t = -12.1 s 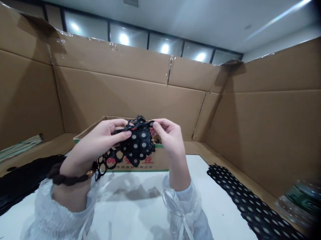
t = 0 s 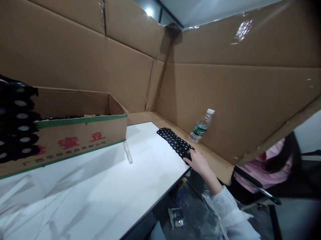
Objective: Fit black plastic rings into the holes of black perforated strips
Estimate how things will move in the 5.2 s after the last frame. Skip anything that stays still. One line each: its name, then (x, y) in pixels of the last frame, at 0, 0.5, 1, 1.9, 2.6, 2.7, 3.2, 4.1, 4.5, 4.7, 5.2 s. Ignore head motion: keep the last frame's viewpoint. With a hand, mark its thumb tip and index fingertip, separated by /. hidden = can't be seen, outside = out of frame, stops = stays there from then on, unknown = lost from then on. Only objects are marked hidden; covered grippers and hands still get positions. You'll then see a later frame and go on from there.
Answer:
black perforated strip with rings: hidden hidden (62, 127) (57, 122) (61, 124) (65, 122) (62, 120) (54, 108) (44, 121) (51, 129) (74, 129)
right hand: (185, 158)/(188, 155) (198, 153)/(199, 151) (145, 117)/(144, 114) (66, 122)/(80, 107) (64, 110)/(69, 113) (67, 107)/(68, 115) (97, 94)/(96, 90) (69, 102)/(68, 108) (106, 99)/(106, 96) (79, 104)/(75, 93) (69, 106)/(65, 102)

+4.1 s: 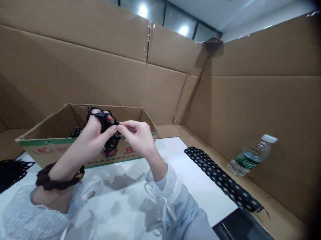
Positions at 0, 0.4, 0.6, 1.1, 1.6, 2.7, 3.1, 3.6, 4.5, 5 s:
black perforated strip with rings: (106, 130) (99, 140) (102, 146) (116, 148) (109, 155) (109, 141) (107, 139) (113, 143) (114, 144) (106, 143)
left hand: (116, 125)/(110, 120) (110, 122)/(109, 122) (111, 118)/(115, 124) (115, 129)/(115, 136) (109, 128)/(115, 132) (115, 130)/(117, 134) (117, 127)/(119, 128) (119, 128)/(120, 133) (116, 122)/(113, 130) (108, 118)/(109, 123)
right hand: (116, 125)/(115, 129) (141, 118)/(142, 114) (122, 125)/(120, 115) (116, 129)/(113, 124) (159, 108)/(153, 103) (117, 128)/(112, 118) (114, 131)/(112, 107) (119, 125)/(115, 132) (119, 123)/(118, 125) (128, 121)/(129, 114)

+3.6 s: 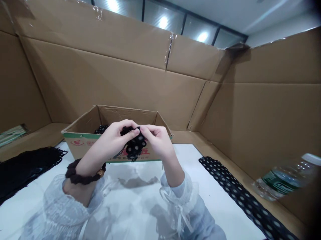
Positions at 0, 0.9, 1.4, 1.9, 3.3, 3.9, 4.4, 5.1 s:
black perforated strip with rings: (133, 143) (134, 144) (127, 142) (130, 138) (130, 131) (126, 135) stops
left hand: (140, 130)/(139, 134) (137, 124)/(134, 131) (131, 120)/(131, 124) (133, 126)/(130, 122) (136, 126)/(127, 117) (128, 128)/(123, 115) (126, 130)/(124, 117) (130, 134)/(130, 121)
right hand: (141, 127)/(135, 133) (140, 125)/(138, 127) (146, 123)/(147, 117) (139, 126)/(136, 128) (150, 121)/(148, 124) (131, 135)/(137, 133) (166, 114)/(165, 120) (136, 130)/(138, 131)

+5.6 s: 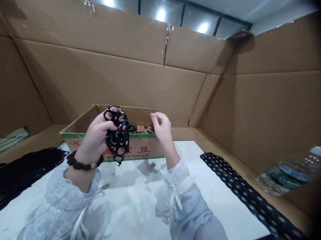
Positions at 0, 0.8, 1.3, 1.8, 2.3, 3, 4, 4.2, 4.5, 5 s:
black perforated strip with rings: (118, 133) (124, 143) (123, 141) (118, 139) (114, 138) (116, 142) (124, 145) (129, 143) (120, 139) (126, 139)
small black plastic ring: (153, 164) (153, 164) (153, 164) (153, 164) (145, 170) hidden hidden hidden hidden hidden
left hand: (119, 129)/(118, 115) (125, 115)/(125, 121) (126, 122)/(117, 131) (105, 115)/(101, 122) (102, 113)/(99, 121) (111, 117)/(105, 128) (131, 128)/(130, 134) (132, 128)/(132, 133) (125, 120)/(122, 130) (133, 129)/(131, 129)
right hand: (152, 115)/(150, 117) (128, 125)/(130, 122) (128, 122)/(130, 127) (158, 115)/(155, 119) (147, 176)/(143, 173) (128, 132)/(125, 132) (133, 125)/(130, 130) (148, 116)/(143, 126) (156, 116)/(155, 115) (142, 118)/(140, 121)

